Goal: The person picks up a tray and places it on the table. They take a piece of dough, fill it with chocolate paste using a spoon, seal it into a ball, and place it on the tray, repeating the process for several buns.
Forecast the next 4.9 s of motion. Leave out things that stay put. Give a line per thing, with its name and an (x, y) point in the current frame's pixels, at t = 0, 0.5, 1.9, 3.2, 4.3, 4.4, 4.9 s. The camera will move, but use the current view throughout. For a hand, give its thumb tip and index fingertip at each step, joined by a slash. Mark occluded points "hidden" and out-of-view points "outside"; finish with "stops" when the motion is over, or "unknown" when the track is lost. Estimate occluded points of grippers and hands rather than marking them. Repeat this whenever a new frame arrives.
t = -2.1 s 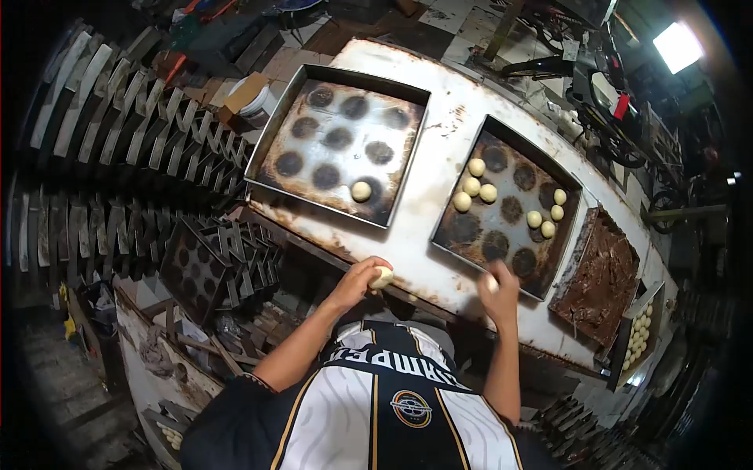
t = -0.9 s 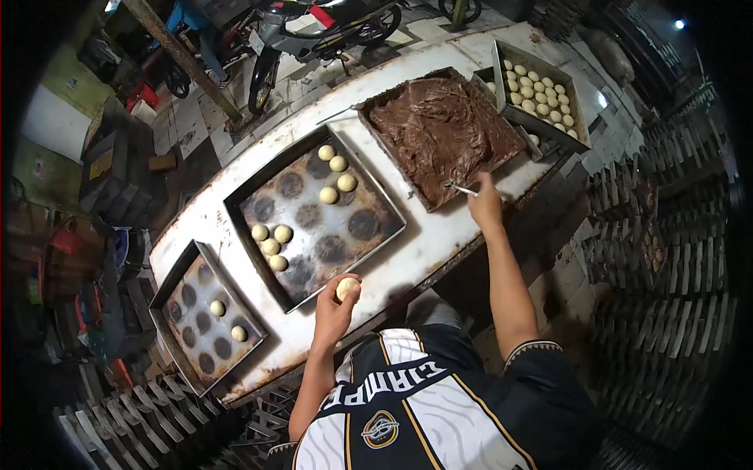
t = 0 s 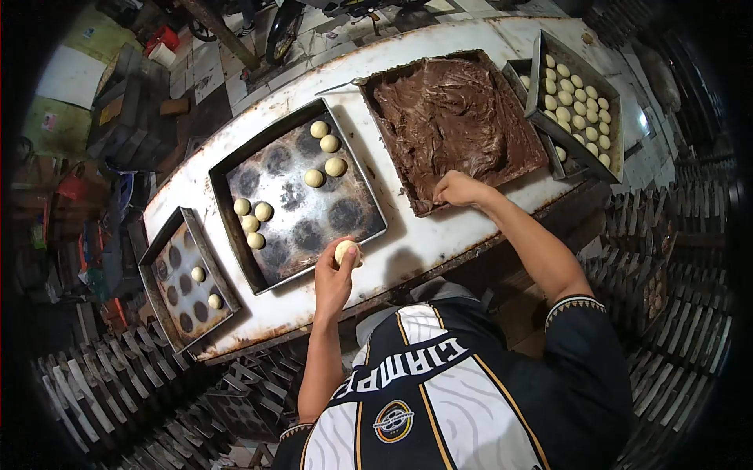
metal spoon: (451, 185) (443, 172) (469, 170) (447, 186) (449, 203) stops
pale dough ball: (346, 253) (434, 229) (441, 220) (422, 231) (295, 240) (286, 262) (223, 361)
left hand: (355, 247)/(355, 240) (445, 229)/(447, 221) (444, 213)/(448, 213) (430, 224)/(431, 227) (317, 264)/(280, 224) (299, 289)/(270, 248) (210, 379)/(200, 359)
right hand: (441, 197)/(436, 199) (457, 186)/(448, 173) (477, 184)/(472, 174) (458, 197)/(454, 191) (412, 223)/(412, 190) (344, 279)/(342, 229) (227, 392)/(215, 387)

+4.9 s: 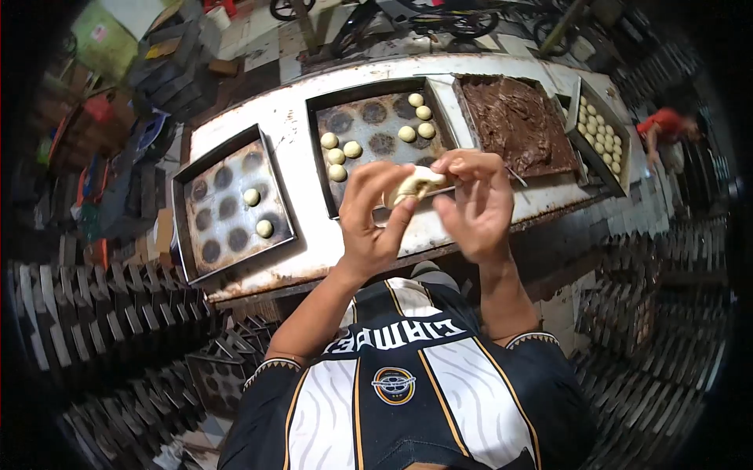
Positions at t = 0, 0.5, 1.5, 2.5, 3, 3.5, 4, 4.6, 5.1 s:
metal spoon: (515, 175) (515, 175) (515, 175) (515, 175) (515, 175) (511, 162) (500, 164) (505, 174) (522, 127)
pale dough ball: (415, 184) (444, 204) (489, 218) (248, 163) stops
pale dough ball: (407, 134) (407, 134) (404, 144) (232, 306) (350, 249) (446, 195) (460, 184) (462, 182) (529, 169)
left hand: (407, 192)/(406, 164) (462, 202)/(464, 189) (410, 144)/(405, 136) (227, 296)/(226, 290) (357, 248)/(358, 242) (460, 192)/(457, 191) (472, 173)/(467, 175) (476, 174)/(470, 173) (529, 158)/(529, 162)
right hand: (424, 210)/(450, 175) (466, 202)/(464, 177) (484, 214)/(486, 208) (254, 166)/(235, 162) (351, 214)/(349, 200) (520, 168)/(521, 164) (519, 172)/(512, 165) (515, 166)/(510, 170) (544, 144)/(539, 132)

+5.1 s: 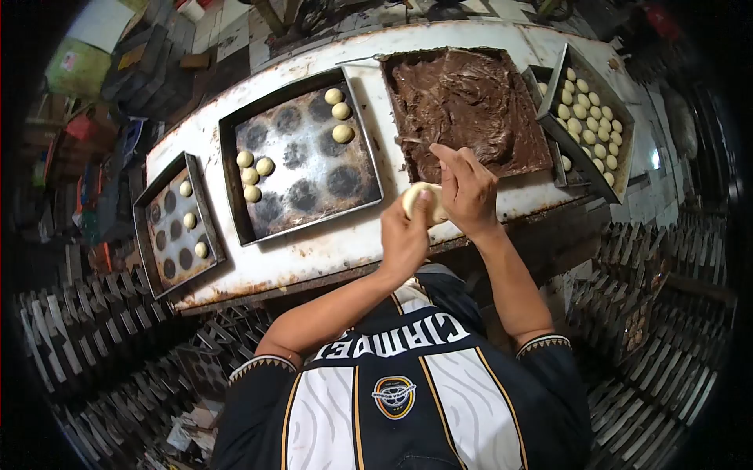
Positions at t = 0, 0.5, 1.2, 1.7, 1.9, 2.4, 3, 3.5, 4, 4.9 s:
metal spoon: (414, 141) (408, 167) (440, 191) (440, 191) (440, 191) (440, 191) (440, 191) (440, 191) (440, 191) (433, 180)
pale dough ball: (424, 202) (316, 199) (238, 274) (266, 270) (334, 239) (407, 248) (433, 237) (179, 263) stops
pale dough ball: (265, 166) (265, 166) (265, 166) (265, 166) (265, 166) (264, 163) (243, 270) (175, 336) (242, 299) (347, 227)
left hand: (421, 188)/(430, 189) (287, 194)/(317, 185) (181, 301)/(200, 286) (227, 298)/(232, 279) (303, 247)/(307, 233) (268, 169)/(267, 158) (240, 276)/(237, 266) (170, 335)/(168, 330) (241, 307)/(243, 299) (355, 225)/(354, 215)
right hand: (447, 165)/(436, 148) (432, 186)/(421, 176) (207, 306)/(206, 300) (231, 300)/(223, 283) (321, 251)/(327, 233) (394, 240)/(396, 235) (415, 232)/(417, 230) (163, 278)/(156, 271) (226, 285)/(228, 281) (450, 184)/(444, 180)

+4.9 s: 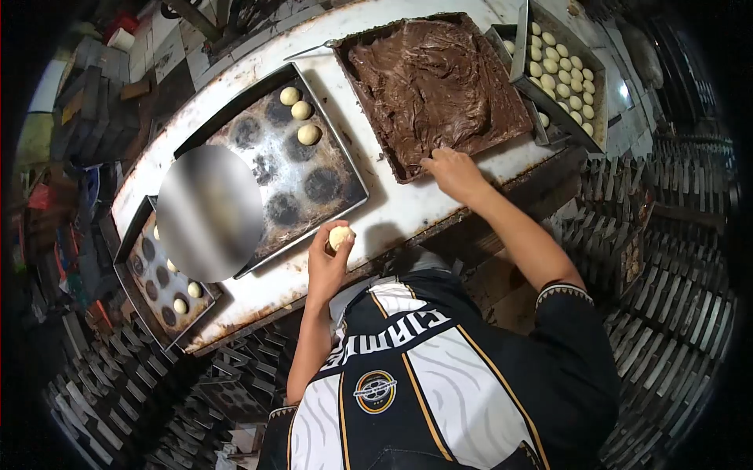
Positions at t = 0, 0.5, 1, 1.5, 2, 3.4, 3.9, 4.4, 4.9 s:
metal spoon: (416, 166) (416, 170) (402, 158) (402, 152) (433, 171) stops
pale dough ball: (341, 239) (336, 222) (407, 208) (295, 215) (243, 327) (387, 242) (404, 215) (178, 279) (161, 279)
pale dough ball: (229, 220) (229, 220) (229, 220) (229, 220) (229, 220) (226, 218) (245, 263) (210, 352) (207, 352)
left hand: (350, 236)/(346, 225) (349, 222)/(343, 211) (398, 199)/(411, 196) (257, 225)/(298, 207) (226, 362)/(224, 340) (231, 220)/(224, 212) (240, 266)/(236, 261) (206, 359)/(201, 354) (207, 360)/(203, 354)
right hand: (437, 168)/(429, 165) (429, 159)/(423, 163) (436, 178)/(424, 165) (420, 167)/(411, 158) (237, 355)/(238, 333) (375, 238)/(377, 229) (390, 214)/(392, 210) (157, 314)/(150, 310) (191, 320)/(192, 318)

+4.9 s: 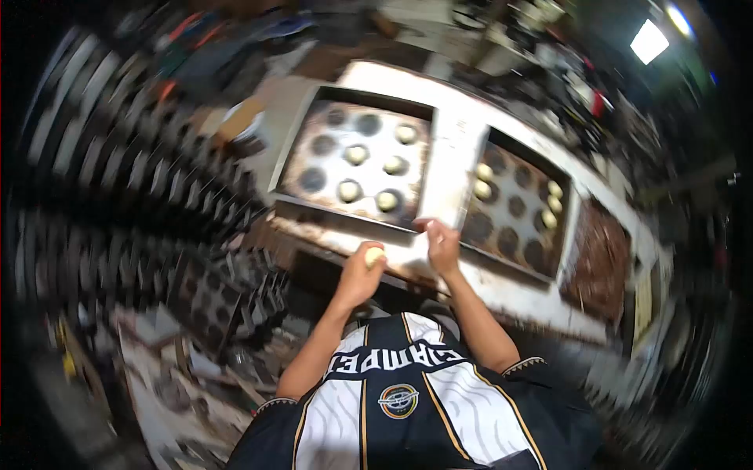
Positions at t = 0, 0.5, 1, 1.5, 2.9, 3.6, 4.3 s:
metal spoon: (580, 302) (581, 305) (588, 287) (573, 288) hidden (583, 298) (583, 298)
pale dough ball: (374, 256) (500, 270) (556, 270) (559, 263) (563, 257) (569, 271) (538, 318)
left hand: (385, 263)/(383, 254) (519, 279)/(520, 270) (574, 272)/(571, 269) (578, 265)/(575, 259) (580, 277)/(582, 250) (584, 290)/(589, 272) (528, 227)/(521, 213)
right hand: (425, 222)/(417, 221) (582, 311)/(591, 317) (595, 294)/(593, 293) (584, 291)/(578, 286) (586, 296)/(596, 282) (568, 307)/(595, 298) (547, 310)/(553, 307)

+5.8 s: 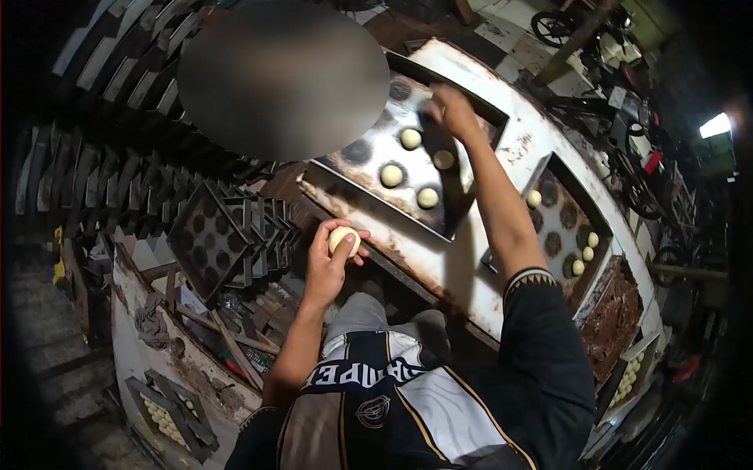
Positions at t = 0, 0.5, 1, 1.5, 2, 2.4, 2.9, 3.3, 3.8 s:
metal spoon: hidden hidden (583, 356) (585, 346) (577, 344) (630, 342) (602, 340) (585, 357) (585, 357)
pale dough ball: (344, 241) (487, 304) (558, 343) (570, 333) (578, 329) (601, 366) (592, 322) (599, 328) (599, 367)
left hand: (353, 236)/(353, 228) (487, 314)/(492, 301) (563, 352)/(564, 343) (576, 337)/(575, 330) (585, 335)/(583, 328) (601, 368)/(599, 367) (600, 303)/(597, 319) (595, 343)/(607, 322) (595, 373)/(611, 355)
right hand: (437, 103)/(441, 90) (509, 286)/(494, 275) (580, 361)/(587, 362) (586, 355)/(585, 354) (585, 347)/(581, 345) (621, 359)/(628, 351) (602, 358)/(605, 349) (589, 353)/(605, 340) (586, 386)/(611, 386)

